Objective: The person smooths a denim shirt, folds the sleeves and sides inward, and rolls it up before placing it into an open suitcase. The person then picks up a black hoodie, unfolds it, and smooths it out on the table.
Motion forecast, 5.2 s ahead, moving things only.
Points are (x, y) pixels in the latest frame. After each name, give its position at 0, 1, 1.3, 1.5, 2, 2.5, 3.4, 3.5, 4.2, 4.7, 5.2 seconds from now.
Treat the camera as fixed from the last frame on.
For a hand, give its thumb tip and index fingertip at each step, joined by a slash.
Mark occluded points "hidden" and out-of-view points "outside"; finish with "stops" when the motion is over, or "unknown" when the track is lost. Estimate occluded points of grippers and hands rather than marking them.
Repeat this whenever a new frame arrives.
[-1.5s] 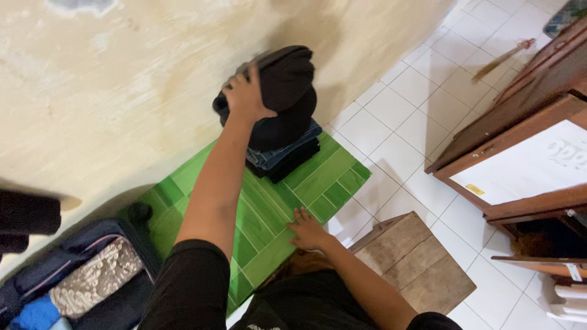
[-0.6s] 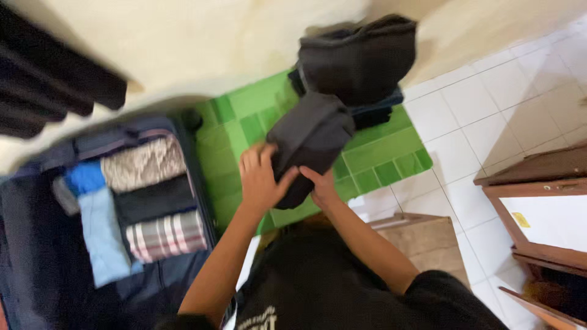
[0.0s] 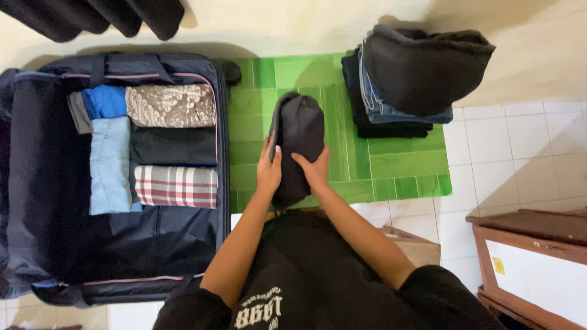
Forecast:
black hoodie with white lettering: (297, 142) (307, 150) (305, 152) (309, 151) (313, 144) (308, 156) (336, 161) (330, 157) (297, 160) (307, 158) (289, 155)
left hand: (277, 146)/(271, 134) (274, 149)/(277, 152) (258, 146)/(262, 147) (274, 143)/(268, 145) (288, 146)/(289, 144) (316, 154)/(313, 151) (257, 128)/(256, 131) (235, 128)/(237, 126) (221, 113)/(210, 102) (224, 106)/(223, 93) (142, 101)/(142, 92)
right hand: (293, 155)/(320, 140) (323, 151)/(327, 146) (337, 150)/(339, 145) (334, 150)/(342, 141) (292, 169)/(325, 139) (304, 177)/(322, 158) (356, 180)/(351, 160) (366, 173)/(357, 153) (362, 181)/(382, 170) (336, 185)/(374, 162) (413, 204)/(421, 189)

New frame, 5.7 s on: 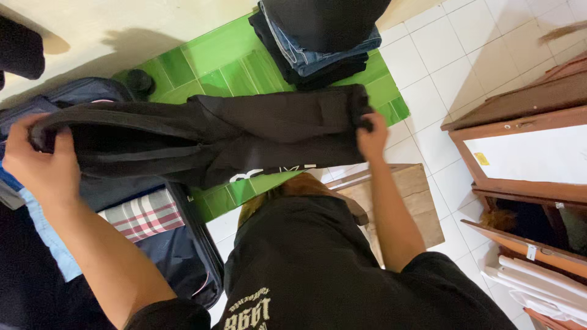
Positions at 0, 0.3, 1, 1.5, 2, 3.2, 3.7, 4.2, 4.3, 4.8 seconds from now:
black hoodie with white lettering: (225, 138) (233, 139) (211, 150) (220, 146) (221, 146) (226, 152) (235, 154) (237, 147) (238, 143) (222, 141)
left hand: (60, 142)/(50, 129) (35, 160)/(29, 148) (24, 207)/(10, 202) (65, 187)/(40, 183) (213, 151)/(205, 146) (272, 207)/(278, 194) (259, 185)/(250, 188) (269, 142)/(259, 117) (253, 195)/(249, 152) (170, 189)/(170, 161)
right hand: (361, 129)/(365, 118) (392, 124)/(402, 113) (303, 138)/(313, 110) (383, 96)/(380, 90) (324, 130)/(324, 120) (340, 142)/(328, 134) (360, 181)/(354, 172) (354, 184)/(346, 175) (357, 184)/(348, 180) (376, 162)/(379, 152)

